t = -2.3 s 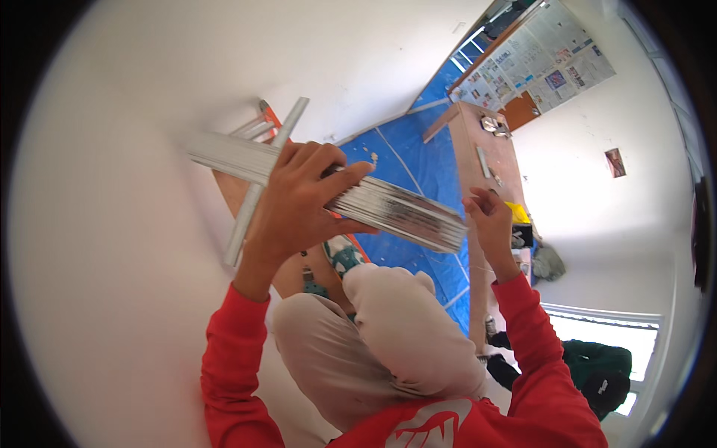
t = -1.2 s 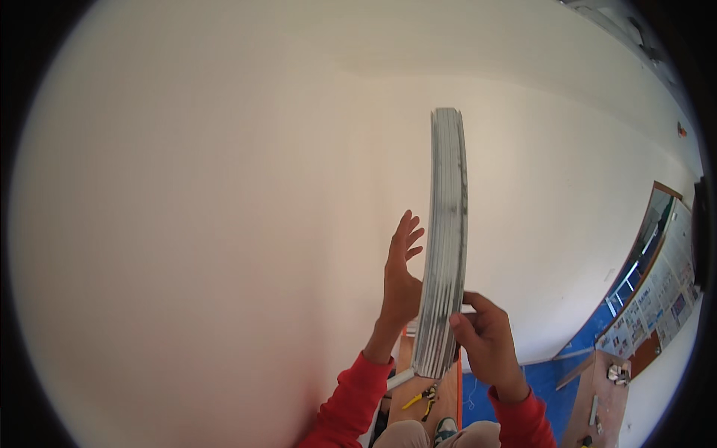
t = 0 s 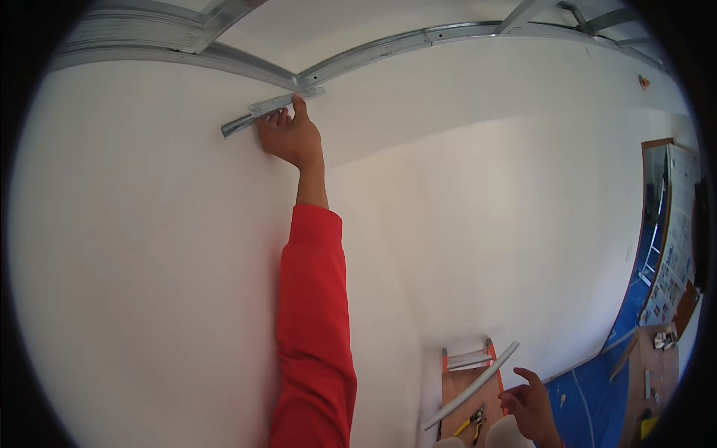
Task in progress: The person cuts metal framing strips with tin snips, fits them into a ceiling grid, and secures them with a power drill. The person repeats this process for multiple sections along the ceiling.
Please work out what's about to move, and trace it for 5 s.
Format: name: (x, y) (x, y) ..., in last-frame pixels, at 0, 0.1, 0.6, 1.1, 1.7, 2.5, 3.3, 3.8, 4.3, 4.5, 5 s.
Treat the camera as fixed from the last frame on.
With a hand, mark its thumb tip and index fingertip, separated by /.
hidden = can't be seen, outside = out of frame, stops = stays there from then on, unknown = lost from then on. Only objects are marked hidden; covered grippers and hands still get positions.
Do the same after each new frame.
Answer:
short ribbed metal channel: (272, 108) (271, 102) (262, 74) (264, 66) (260, 73) (256, 90) (445, 155) (296, 103) (257, 95) (260, 91) (259, 79)
left hand: (298, 96)/(271, 99) (295, 90)/(268, 95) (289, 64)/(266, 76) (288, 67)/(254, 80) (282, 69)/(246, 89) (278, 76)/(246, 93) (375, 133)/(408, 138) (337, 104)/(299, 97) (277, 83)/(255, 93) (279, 79)/(255, 89) (281, 70)/(257, 80)
right hand: (501, 402)/(515, 374) (506, 410)/(515, 388) (513, 432)/(523, 416) (501, 443)/(510, 426) (499, 444)/(510, 425) (501, 439)/(506, 426) (572, 227)/(577, 221) (322, 123)/(314, 112) (570, 341)/(602, 307) (534, 396)/(552, 377) (515, 436)/(531, 420)

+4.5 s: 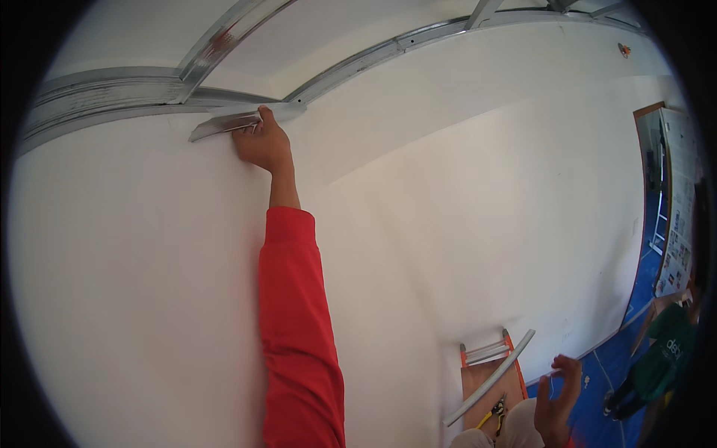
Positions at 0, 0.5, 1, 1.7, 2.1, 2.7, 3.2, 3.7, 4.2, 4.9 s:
short ribbed metal channel: (249, 118) (246, 107) (245, 93) (245, 94) (246, 91) (241, 89) (253, 97) (395, 150) (466, 361) (477, 385)
left hand: (264, 105)/(244, 116) (264, 96)/(244, 107) (267, 89)/(249, 108) (267, 87)/(249, 109) (271, 87)/(250, 106) (281, 85)/(256, 104) (274, 88)/(252, 109) (373, 128)/(385, 150) (486, 368)/(477, 351) (473, 407)/(466, 391)
right hand: (543, 380)/(559, 358) (532, 423)/(547, 406) (525, 431)/(539, 412) (527, 432)/(538, 415) (489, 333)/(505, 296) (231, 101)/(272, 51) (329, 100)/(324, 51) (526, 264)/(521, 202) (485, 398)/(504, 363) (502, 400)/(508, 394)

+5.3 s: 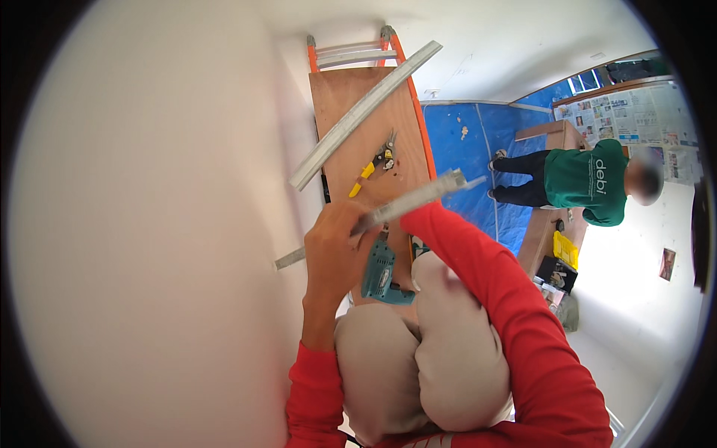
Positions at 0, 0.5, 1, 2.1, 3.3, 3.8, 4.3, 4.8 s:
short ribbed metal channel: (375, 217) (379, 217) (388, 201) (403, 186) (523, 166) (495, 172) (496, 176) (503, 172)
yellow-handled tin snips: (379, 164) (380, 162) (410, 160) (538, 210) (591, 329) (603, 338) (604, 322) (605, 347)
left hand: (371, 228)/(365, 215) (357, 232)/(358, 221) (397, 220)/(377, 205) (370, 148)/(422, 194) (524, 158)/(540, 141) (500, 179)/(515, 165) (514, 184)/(508, 170) (532, 213)/(524, 151)
right hand: (369, 199)/(380, 188) (359, 200)/(367, 188) (404, 185)/(399, 171) (517, 264)/(490, 211) (524, 365)/(546, 298) (525, 362)/(558, 295) (527, 344)/(551, 283) (534, 371)/(551, 308)

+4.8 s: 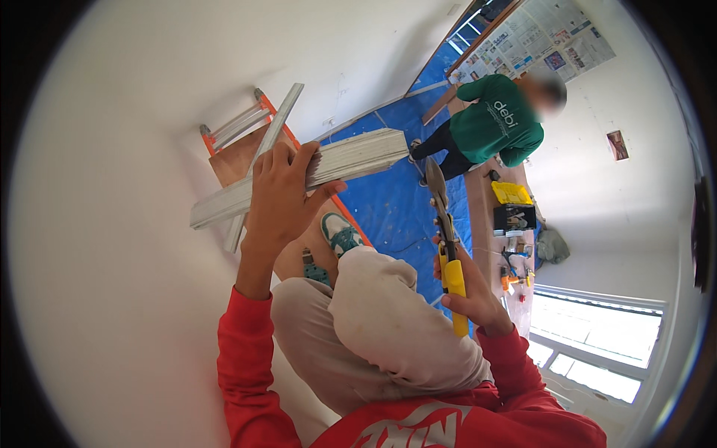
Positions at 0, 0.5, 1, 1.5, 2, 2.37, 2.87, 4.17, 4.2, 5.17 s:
short ribbed metal channel: (305, 174) (316, 185) (316, 193) (315, 197) (311, 199) (308, 197) (306, 195) (259, 164) (256, 154) (129, 177)
yellow-handled tin snips: (448, 243) (442, 244) (441, 244) (439, 243) (433, 243) (433, 242) (430, 240) (325, 208) (318, 207) hidden
left hand: (345, 186)/(314, 151) (357, 190)/(327, 163) (360, 199)/(331, 170) (368, 205)/(332, 173) (355, 204)/(331, 174) (349, 204)/(328, 173) (355, 208)/(326, 173) (304, 163)/(263, 146) (292, 155)/(255, 142) (70, 115)/(118, 59)
right hand: (439, 301)/(436, 243) (433, 308)/(436, 242) (431, 300)/(432, 241) (432, 297)/(428, 247) (426, 293)/(421, 251) (425, 293)/(418, 250) (421, 291)/(415, 248) (316, 220)/(338, 213) (309, 218)/(333, 210) (170, 251)/(158, 205)

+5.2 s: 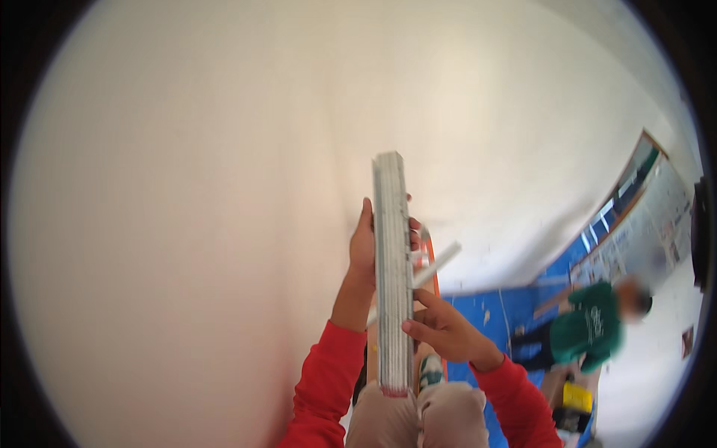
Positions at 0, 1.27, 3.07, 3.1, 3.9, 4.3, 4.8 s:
right hand: (404, 324)/(396, 296) (418, 366)/(443, 298) unknown

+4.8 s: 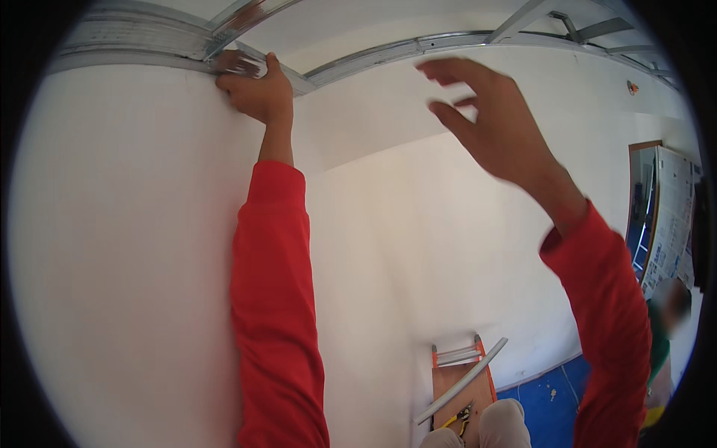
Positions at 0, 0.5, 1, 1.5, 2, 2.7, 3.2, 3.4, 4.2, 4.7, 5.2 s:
short ribbed metal channel: (258, 69) (255, 70) (258, 71) (291, 81) (418, 218) (471, 325) (453, 358) (441, 369) (422, 394) (431, 392) (448, 388)
yellow-handled tin snips: hidden hidden hidden hidden hidden (466, 393) (464, 407) (464, 411) (462, 419) (475, 410) (486, 389)
left hand: (278, 53)/(237, 74) (271, 55)/(233, 72) (274, 54)/(222, 70) (295, 59)/(250, 77) (421, 220)/(412, 199) (476, 355)/(487, 338) (470, 382)/(453, 379) (457, 386)/(438, 383) (433, 394)/(427, 394) (433, 393)/(438, 391) (449, 378)/(453, 387)
right hand: (442, 100)/(426, 67) (514, 390)/(524, 371) (522, 416)/(529, 402) (498, 421)/(508, 398) (574, 351)/(570, 316) (489, 355)/(477, 360) (463, 398)/(458, 392) (468, 406)/(468, 407) (452, 425)/(465, 429) (481, 411)/(473, 413) (496, 400)/(485, 400)

